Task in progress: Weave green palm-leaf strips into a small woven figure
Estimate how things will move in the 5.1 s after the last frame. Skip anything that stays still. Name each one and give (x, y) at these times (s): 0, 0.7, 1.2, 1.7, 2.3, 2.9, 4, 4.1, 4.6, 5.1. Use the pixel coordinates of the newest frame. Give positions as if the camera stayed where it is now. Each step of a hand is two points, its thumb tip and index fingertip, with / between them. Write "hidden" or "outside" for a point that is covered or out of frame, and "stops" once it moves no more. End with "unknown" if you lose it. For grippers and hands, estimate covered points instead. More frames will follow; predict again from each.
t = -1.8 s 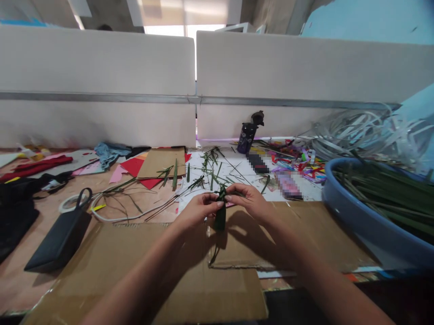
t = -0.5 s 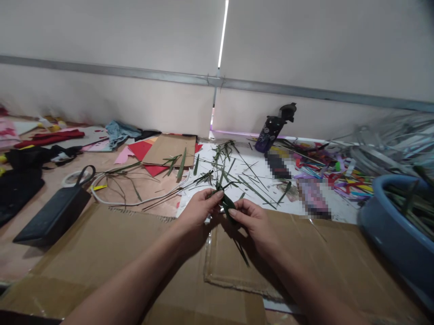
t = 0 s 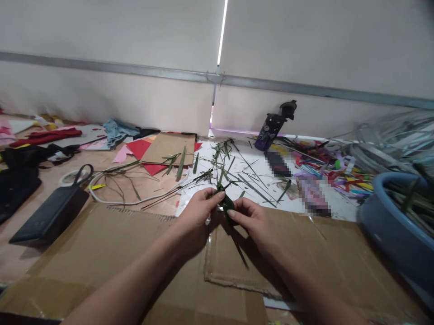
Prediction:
left hand: (230, 193)/(221, 200) (233, 194)/(225, 204) (230, 193)/(221, 207) (232, 194)/(223, 204) (233, 201)/(224, 202) (232, 202)/(223, 200) (230, 195)/(219, 197) (230, 196)/(218, 197) (232, 200)/(226, 198) (243, 207)/(232, 206)
right hand: (226, 210)/(231, 212) (228, 208)/(232, 212) (226, 207)/(232, 213) (227, 207)/(231, 211) (226, 210)/(230, 212) (228, 208)/(231, 210) (225, 210)/(228, 214) (224, 210)/(227, 214) (230, 206)/(233, 207) (238, 199)/(243, 198)

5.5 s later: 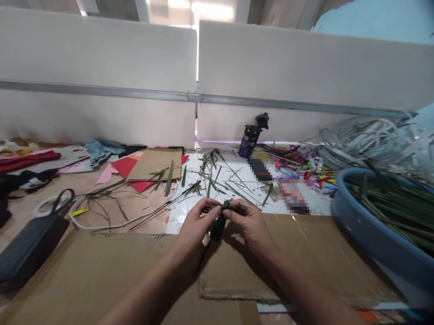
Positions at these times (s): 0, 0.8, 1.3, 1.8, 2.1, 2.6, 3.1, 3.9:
woven palm-leaf figure: (219, 223) (216, 224) (216, 223) (218, 225) (214, 224) (216, 224) (220, 217) (223, 212)
left hand: (224, 206)/(219, 210) (220, 206)/(214, 213) (217, 205)/(212, 209) (222, 205)/(217, 211) (221, 209)/(216, 214) (223, 213)/(214, 219) (221, 214)/(225, 212) (227, 210)/(227, 208)
right hand: (223, 211)/(227, 211) (227, 204)/(226, 205) (223, 209)/(225, 209) (224, 209)/(226, 207) (225, 210)/(228, 208) (225, 210)/(231, 210) (225, 210)/(231, 210) (228, 206)/(227, 200)

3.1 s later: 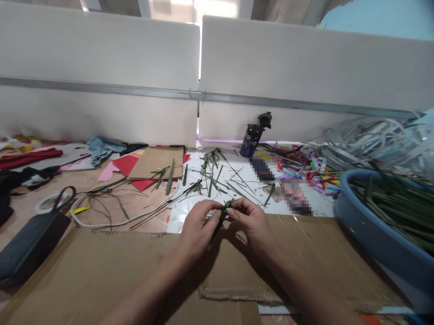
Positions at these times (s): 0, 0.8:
right hand: (226, 210)/(233, 210) (229, 206)/(229, 200)

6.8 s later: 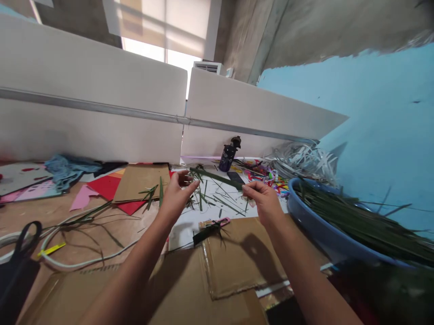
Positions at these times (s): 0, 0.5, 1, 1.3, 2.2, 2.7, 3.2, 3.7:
green palm-leaf strip: (218, 179) (205, 182) (207, 182) (206, 183) (209, 189) (227, 203) (226, 200) (221, 194)
small thread snips: (221, 223) (221, 223) (221, 223) (222, 220) (225, 199) (240, 201) (236, 202) (223, 206)
left hand: (201, 182)/(195, 176) (212, 188)/(209, 191) (208, 190)/(206, 189) (209, 190)/(207, 190) (209, 197)/(205, 199) (226, 210)/(220, 217) (223, 207)/(218, 212) (218, 202)/(213, 209)
right hand: (240, 187)/(243, 191) (224, 196)/(222, 205) (224, 227)/(219, 227) (234, 221)/(231, 224) (220, 208)/(221, 206) (226, 204)/(228, 203) (224, 203)/(225, 204) (222, 206)/(219, 212)

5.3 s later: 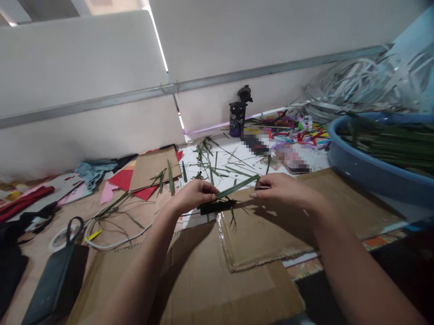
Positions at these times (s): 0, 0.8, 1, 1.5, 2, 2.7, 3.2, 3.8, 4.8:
green palm-leaf strip: (234, 189) (238, 192) (239, 191) (227, 176) (225, 173) (235, 177) (235, 177) (234, 176) (236, 179)
small thread snips: (259, 184) (266, 187) (266, 186) (239, 183) (238, 183) (239, 181) (239, 181) (239, 183) (240, 185)
left hand: (216, 199)/(220, 200) (221, 202)/(221, 201) (221, 200)/(221, 200) (225, 185)/(221, 184) (225, 183)/(223, 177) (230, 188)/(228, 186) (232, 189)/(231, 187) (231, 189)/(230, 187) (236, 194)/(232, 193)
right hand: (250, 197)/(261, 199) (257, 200)/(266, 200) (256, 197)/(265, 197) (240, 182)/(239, 192) (237, 181)/(237, 192) (235, 179)/(236, 190) (236, 179)/(236, 190) (236, 178)/(238, 191) (234, 182)/(246, 193)

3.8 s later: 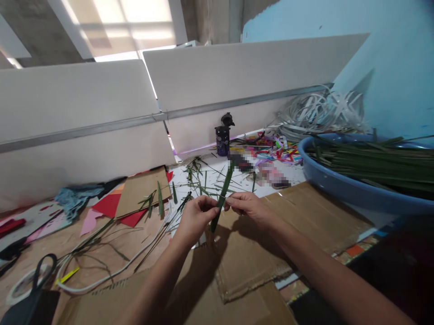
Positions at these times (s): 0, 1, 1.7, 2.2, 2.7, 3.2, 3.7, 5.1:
green palm-leaf strip: (222, 196) (225, 199) (215, 198) (200, 191) (211, 204) (205, 191) (210, 193) (211, 198)
small thread snips: (227, 203) (228, 204) (229, 197) (222, 184) (222, 201) (217, 191) (218, 193) (219, 197)
left hand: (221, 209)/(219, 207) (225, 214)/(222, 213) (212, 194)/(208, 189) (206, 195)/(200, 194) (210, 204)/(212, 204) (205, 193)/(203, 195) (210, 197)/(209, 198) (212, 201)/(210, 202)
right hand: (223, 198)/(227, 210) (222, 202)/(235, 212) (218, 211)/(222, 210) (212, 194)/(215, 199) (215, 204)/(224, 209) (218, 191)/(221, 200) (215, 193)/(222, 203) (216, 194)/(224, 203)

